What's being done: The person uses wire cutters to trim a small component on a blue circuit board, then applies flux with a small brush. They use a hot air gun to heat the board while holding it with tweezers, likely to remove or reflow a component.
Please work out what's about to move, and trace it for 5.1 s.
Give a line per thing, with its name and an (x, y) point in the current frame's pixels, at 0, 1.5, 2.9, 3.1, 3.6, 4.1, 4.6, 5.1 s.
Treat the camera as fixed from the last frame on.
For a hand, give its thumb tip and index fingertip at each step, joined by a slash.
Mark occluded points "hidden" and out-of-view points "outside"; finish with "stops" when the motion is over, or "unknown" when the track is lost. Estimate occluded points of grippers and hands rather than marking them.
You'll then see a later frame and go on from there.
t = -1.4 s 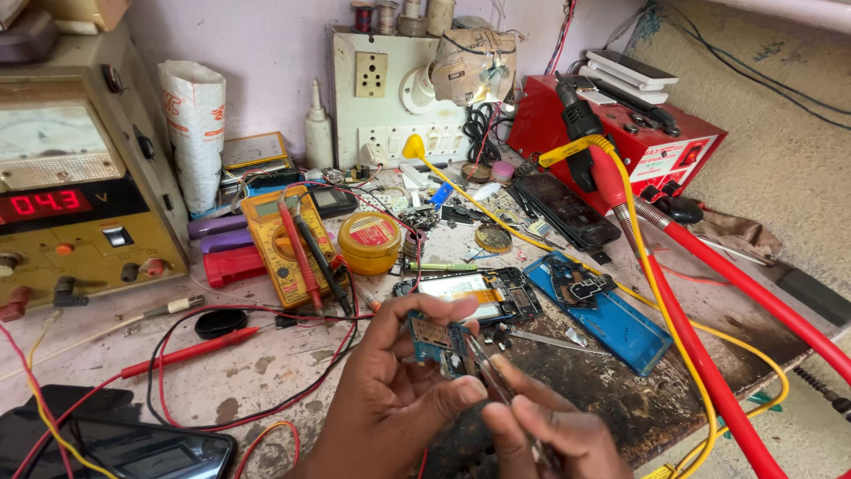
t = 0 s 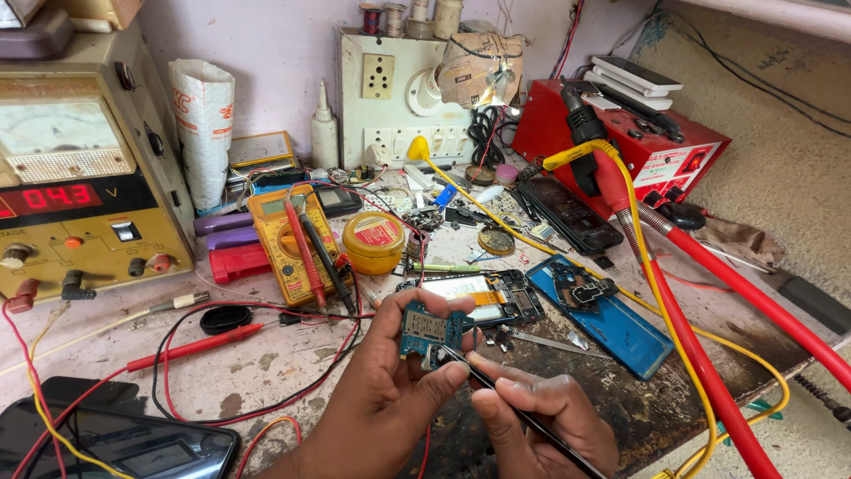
small blue circuit board: (436, 331) (440, 423) (785, 342) (796, 348) (789, 344) (814, 336) (649, 303) (466, 286)
long metal tweezers: (525, 419) (447, 448) (497, 409) stops
green-handled wire cutters: (762, 408) (762, 408) (762, 408) (801, 409) (805, 414) outside outside (599, 317)
left hand: (462, 372)/(449, 310) (459, 469)/(443, 386) (806, 378)/(795, 335) (815, 382)/(800, 340) (808, 377)/(795, 338) (840, 369)/(826, 321) (665, 341)/(663, 281) (510, 317)/(471, 273)
right hand: (487, 392)/(504, 394) (490, 436)/(464, 377) (722, 405)/(714, 385) (714, 406)/(727, 400) (721, 399)/(722, 394) outside (779, 370)/(799, 303) (519, 324)/(556, 247)

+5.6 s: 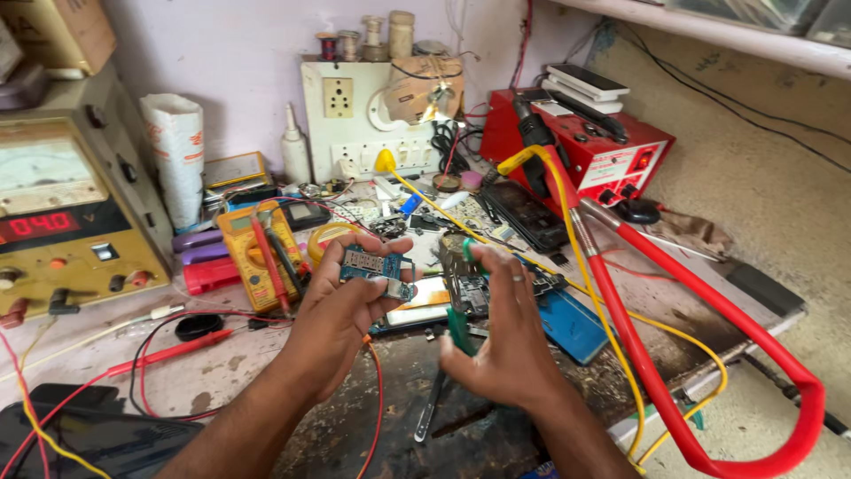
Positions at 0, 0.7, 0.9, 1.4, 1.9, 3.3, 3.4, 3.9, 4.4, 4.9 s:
small blue circuit board: (376, 269) (382, 267) (387, 268) (389, 275) (389, 275) (392, 272) (393, 273) (396, 278) stops
green-handled wire cutters: (459, 286) (444, 301) (447, 303) (446, 301) (447, 302) (451, 302) (455, 301) (453, 306) stops
left hand: (378, 285)/(379, 246) (396, 306)/(390, 248) (409, 304)/(396, 256) (411, 304)/(399, 260) (411, 301)/(397, 255) (416, 301)/(399, 256) (416, 302)/(399, 257) (417, 310)/(407, 262) (415, 318)/(407, 267) (422, 313)/(404, 266)
right hand: (444, 336)/(479, 245) (452, 336)/(458, 266) (454, 336)/(458, 266) (454, 337)/(460, 271) (458, 329)/(459, 272) (459, 335)/(470, 273) (460, 334)/(472, 271) (459, 334)/(466, 273) (460, 328)/(461, 277) (456, 336)/(464, 276)

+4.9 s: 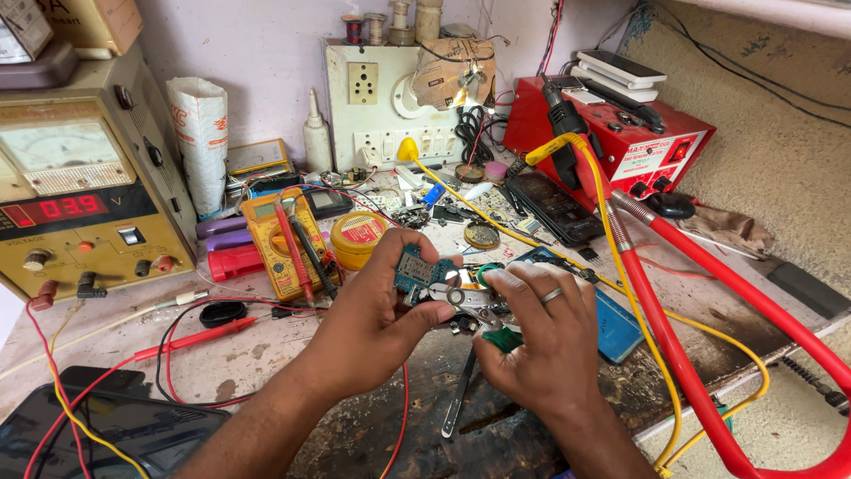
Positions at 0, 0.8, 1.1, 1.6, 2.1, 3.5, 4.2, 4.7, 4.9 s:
small blue circuit board: (424, 274) (406, 259) (417, 268) (420, 269) (418, 278) (428, 273) (412, 282) (409, 286) (408, 288)
green-handled wire cutters: (481, 305) (490, 301) (482, 301) (483, 300) (477, 305) (488, 300) (493, 291) (488, 296) (487, 297)
left hand: (450, 307)/(432, 259) (435, 301)/(412, 248) (450, 312)/(428, 256) (453, 312)/(429, 258) (449, 320)/(433, 269) (435, 299)/(431, 255) (430, 300)/(434, 269) (438, 310)/(437, 274) (447, 309)/(438, 276)
right hand: (483, 332)/(493, 271) (488, 332)/(505, 270) (480, 333)/(496, 268) (481, 334)/(497, 267) (480, 332)/(489, 273) (483, 329)/(501, 270) (487, 330)/(507, 256) (484, 335)/(499, 264) (484, 338)/(498, 268)

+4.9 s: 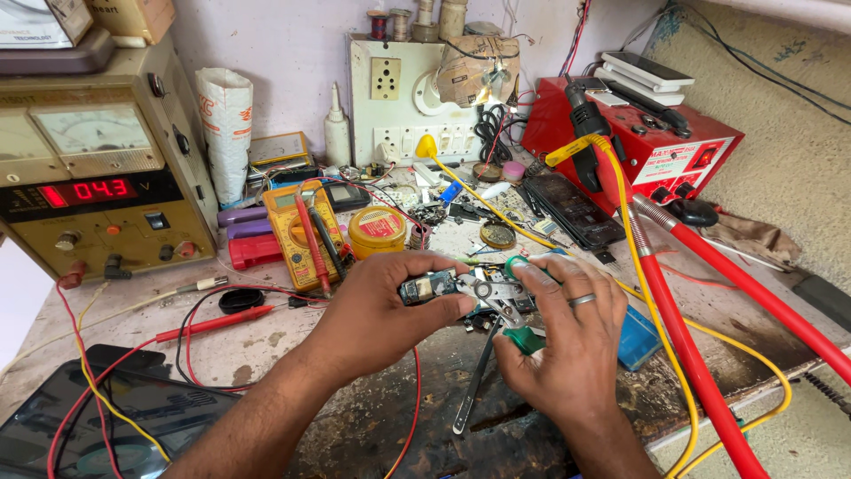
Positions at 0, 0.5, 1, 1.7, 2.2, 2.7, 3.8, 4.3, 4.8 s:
small blue circuit board: (429, 285) (433, 279) (444, 274) (440, 267) (434, 275) (409, 256) (420, 254) (427, 254) (461, 273)
green-handled wire cutters: (508, 298) (512, 297) (517, 300) (515, 301) (554, 297) (567, 284) (539, 241) (539, 231) (554, 290)
left hand: (469, 308)/(460, 275) (468, 309)/(464, 276) (452, 286)/(465, 236) (457, 286)/(463, 259) (448, 291)/(464, 266) (435, 276)/(449, 259) (430, 274)/(431, 270) (429, 272)/(436, 267) (453, 282)/(481, 269)
right hand: (502, 339)/(521, 269) (506, 334)/(529, 271) (503, 332)/(530, 272) (509, 331)/(530, 278) (537, 319)/(564, 275) (554, 307)/(577, 263) (545, 255)/(529, 220) (547, 261)/(530, 209) (551, 312)/(569, 261)

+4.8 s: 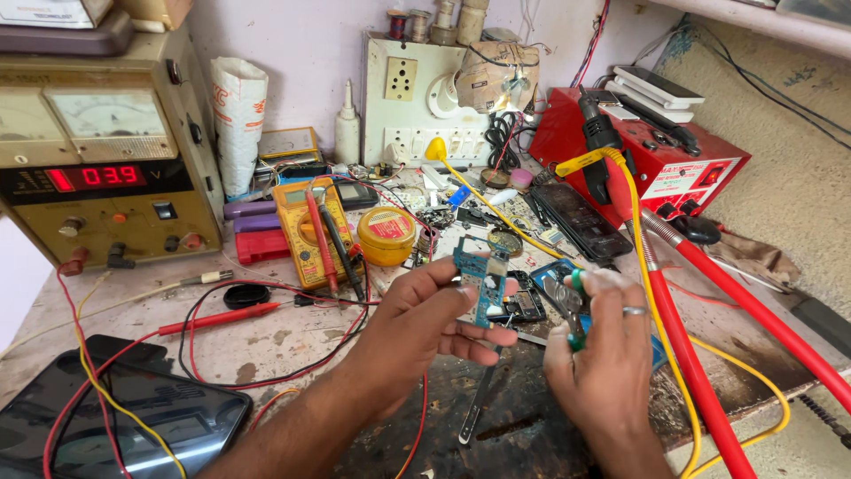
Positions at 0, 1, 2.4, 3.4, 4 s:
small blue circuit board: (479, 282) (478, 310) (479, 320) (476, 305) (469, 300)
green-handled wire cutters: (569, 303) (557, 318) (551, 325) (543, 325) (528, 319)
left hand: (471, 291)/(498, 279) (512, 330)/(517, 305) (519, 338)/(519, 303) (508, 320)/(504, 250) (478, 311)/(488, 255)
right hand: (565, 326)/(587, 275) (570, 331)/(568, 283) (550, 340)/(563, 293) (534, 340)/(555, 301) (519, 343)/(549, 287)

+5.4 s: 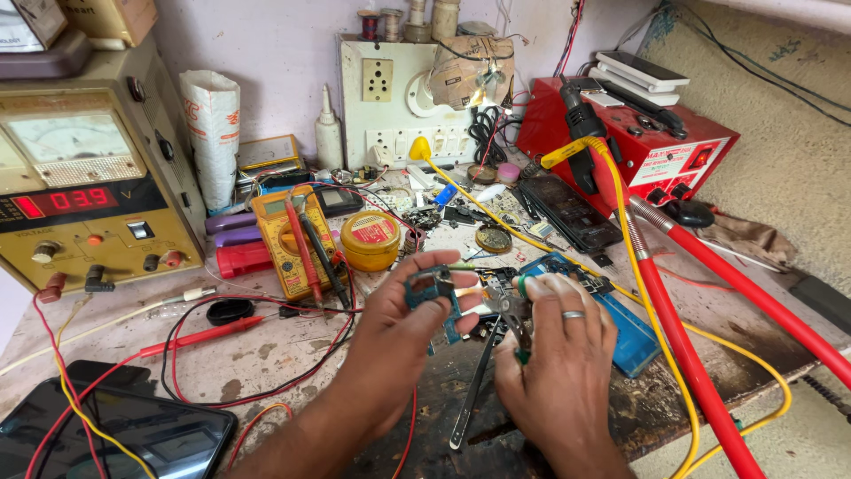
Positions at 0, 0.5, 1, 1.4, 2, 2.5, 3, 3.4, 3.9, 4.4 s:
small blue circuit board: (436, 301) (443, 308) (451, 306) (452, 311) (452, 312) (449, 309) (453, 305) (460, 316) (433, 306) (432, 304)
green-handled wire cutters: (516, 313) (510, 317) (506, 315) (507, 318) (514, 326) (510, 318) (512, 321) (572, 302) (537, 255) (517, 248)
left hand: (445, 303)/(456, 259) (460, 305)/(469, 266) (469, 309)/(473, 270) (476, 311)/(475, 273) (469, 315)/(481, 278) (468, 315)/(484, 284) (467, 319)/(486, 292) (475, 322)/(493, 293) (448, 300)/(444, 276) (447, 308)/(456, 270)
right hand: (508, 340)/(530, 279) (505, 339)/(525, 285) (503, 338)/(523, 288) (510, 338)/(525, 293) (506, 343)/(515, 307) (506, 344)/(525, 284) (508, 341)/(523, 305) (559, 313)/(556, 298) (532, 273)/(548, 250) (514, 268)/(535, 212)

